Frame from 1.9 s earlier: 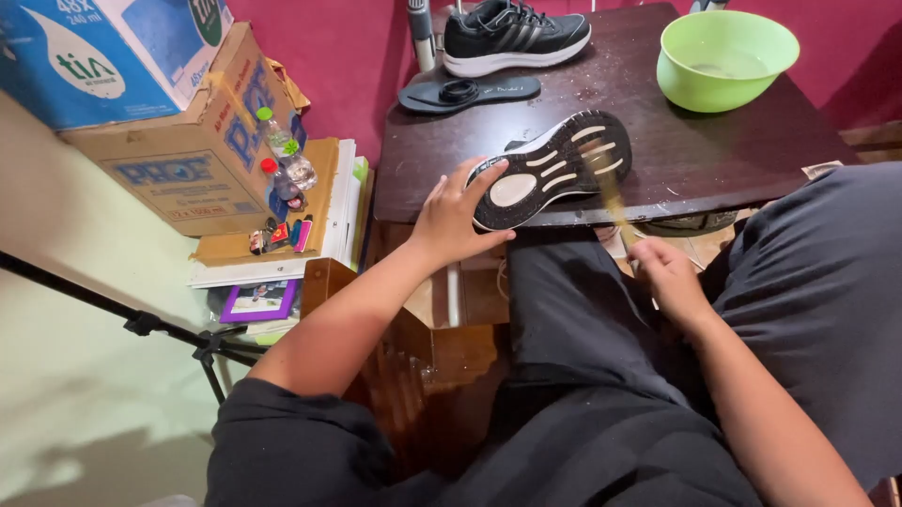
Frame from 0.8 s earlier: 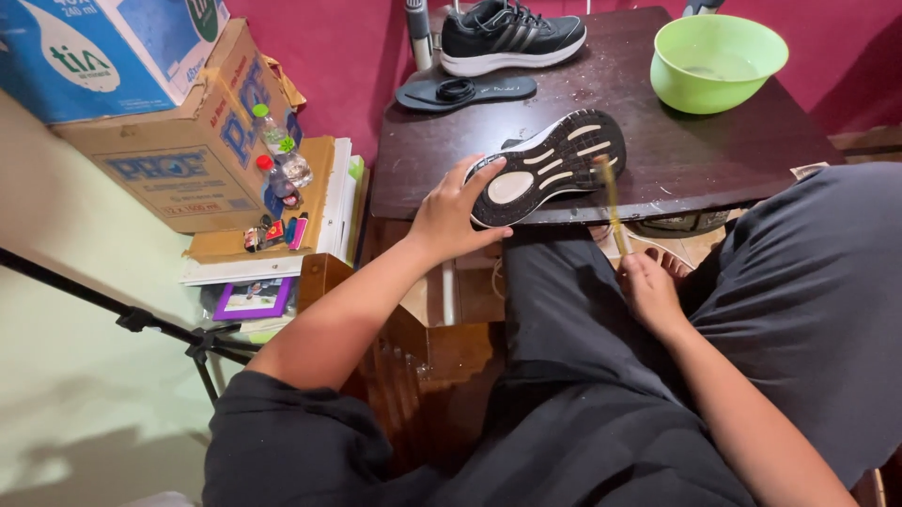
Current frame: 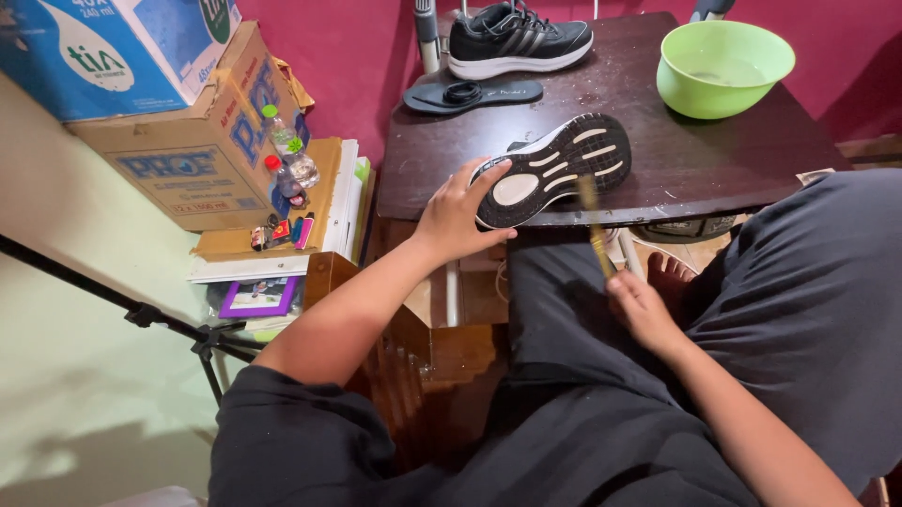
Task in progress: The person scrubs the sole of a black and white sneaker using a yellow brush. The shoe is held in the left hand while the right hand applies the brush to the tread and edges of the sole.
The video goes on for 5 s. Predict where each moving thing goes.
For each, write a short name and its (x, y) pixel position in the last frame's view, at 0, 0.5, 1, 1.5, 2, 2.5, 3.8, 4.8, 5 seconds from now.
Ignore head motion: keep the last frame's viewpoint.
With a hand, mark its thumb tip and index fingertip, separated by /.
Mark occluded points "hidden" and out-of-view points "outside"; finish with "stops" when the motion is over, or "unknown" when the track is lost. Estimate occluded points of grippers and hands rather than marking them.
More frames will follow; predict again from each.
yellow toothbrush: (596, 232) (578, 245) (578, 241) (594, 221) (585, 232) (592, 212) (592, 211) (609, 183) (639, 173)
right hand: (611, 279)/(607, 297) (591, 289)/(589, 303) (590, 286)/(585, 301) (606, 269)/(603, 286) (604, 278)/(599, 287) (615, 261)/(608, 268) (632, 240)/(631, 236) (659, 175)/(656, 180) (693, 165)/(691, 167)

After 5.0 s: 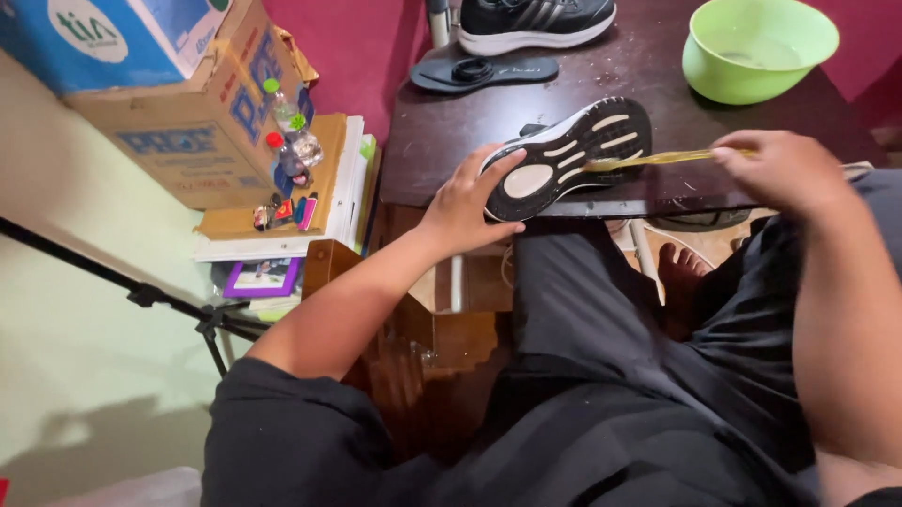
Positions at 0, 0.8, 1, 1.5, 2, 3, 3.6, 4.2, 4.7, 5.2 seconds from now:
yellow toothbrush: (657, 159) (671, 157) (633, 169) (639, 167) (642, 152) (645, 149) (656, 140) (650, 129) (659, 123) (646, 125)
left hand: (518, 229)/(522, 154) (519, 231)/(522, 156) (520, 229)/(522, 156) (518, 229)/(521, 155) (519, 228)/(522, 156) (519, 229)/(523, 158) (523, 230)/(531, 160) (525, 228)/(539, 167) stops
right hand: (717, 152)/(714, 154) (728, 148)/(728, 148) (688, 168)/(685, 164) (693, 163)/(694, 163) (700, 140)/(693, 138) (703, 143)/(695, 134) (716, 124)/(708, 124) (699, 102)/(695, 99) (719, 96)/(709, 100) (697, 100)/(693, 98)

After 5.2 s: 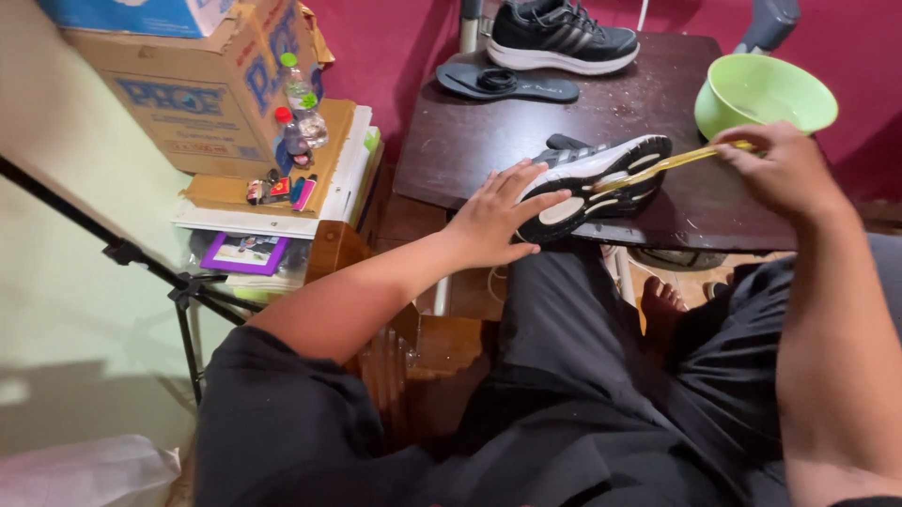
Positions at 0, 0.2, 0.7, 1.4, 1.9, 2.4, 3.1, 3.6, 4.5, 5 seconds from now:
yellow toothbrush: (665, 165) (651, 167) (666, 166) (649, 181) (659, 186) (676, 156) (666, 169) (642, 182) (669, 180) (668, 179)
left hand: (535, 250)/(566, 193) (536, 249)/(565, 191) (536, 249)/(566, 191) (535, 250)/(567, 196) (535, 250)/(565, 192) (544, 228)/(549, 172) (548, 242)/(551, 174) (536, 237)/(553, 181) (548, 240)/(554, 181) (548, 240)/(553, 179)
right hand: (718, 148)/(713, 146) (704, 151)/(699, 151) (725, 167)/(719, 166) (705, 172)/(703, 171) (716, 179)/(713, 175) (729, 173)/(725, 177) (689, 215)/(676, 222) (666, 235)/(656, 202) (687, 232)/(682, 198) (688, 231)/(684, 198)

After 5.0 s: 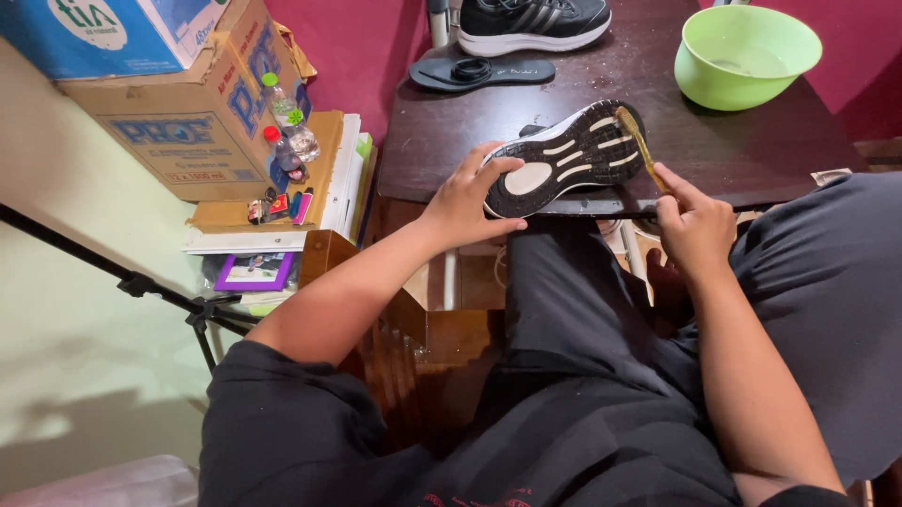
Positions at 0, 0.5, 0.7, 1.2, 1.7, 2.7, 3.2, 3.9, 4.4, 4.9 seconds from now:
yellow toothbrush: (643, 149) (641, 148) (634, 150) (617, 157) (656, 148) (631, 165) (620, 169) (627, 162) (643, 157) (627, 168)
left hand: (523, 226)/(519, 165) (522, 227)/(519, 167) (525, 226)/(521, 166) (524, 226)/(522, 169) (526, 227)/(514, 191) (515, 227)/(534, 161) (512, 226)/(530, 160) (514, 225)/(530, 160) (514, 226)/(529, 160) (514, 222)/(526, 152)
right hand: (668, 200)/(660, 166) (673, 199)/(661, 166) (659, 202)/(651, 167) (647, 210)/(637, 176) (674, 198)/(663, 166) (643, 203)/(639, 182) (641, 207)/(635, 186) (646, 200)/(637, 179) (652, 196)/(647, 177) (643, 205)/(638, 187)

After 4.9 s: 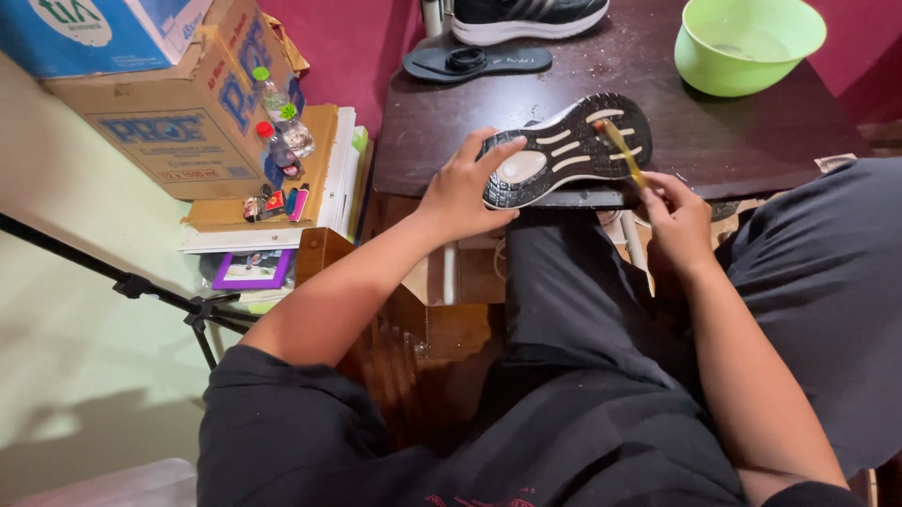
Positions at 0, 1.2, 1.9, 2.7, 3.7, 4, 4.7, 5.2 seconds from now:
yellow toothbrush: (626, 156) (650, 149) (617, 158) (624, 172) (631, 175) (643, 168) (652, 165) (638, 168)
right hand: (643, 194)/(637, 176) (664, 188)/(659, 169) (632, 198)/(627, 180) (633, 213)/(628, 194) (631, 216)/(631, 200) (639, 212)/(638, 198) (650, 207)/(652, 194) (641, 209)/(640, 194)

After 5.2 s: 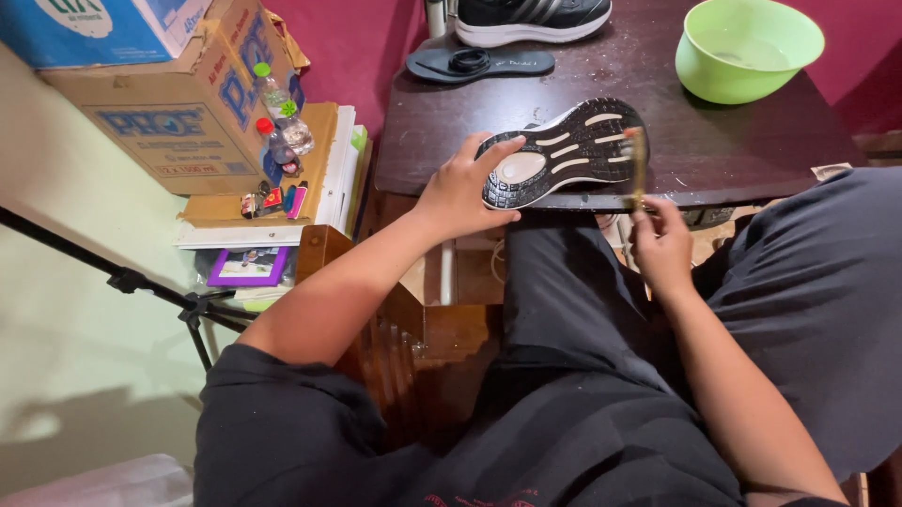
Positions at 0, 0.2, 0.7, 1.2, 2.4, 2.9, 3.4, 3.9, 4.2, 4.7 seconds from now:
yellow toothbrush: (638, 172) (621, 181) (628, 176) (640, 171) (655, 148) (657, 159) (655, 159) (641, 168) (646, 150) (640, 166)
right hand: (640, 212)/(639, 198) (627, 222)/(627, 207) (633, 217)/(629, 202) (638, 212)/(636, 197) (657, 183)/(659, 164) (662, 197)/(661, 177) (662, 197)/(660, 178) (650, 208)/(646, 189) (654, 187)/(652, 169) (653, 208)/(648, 187)

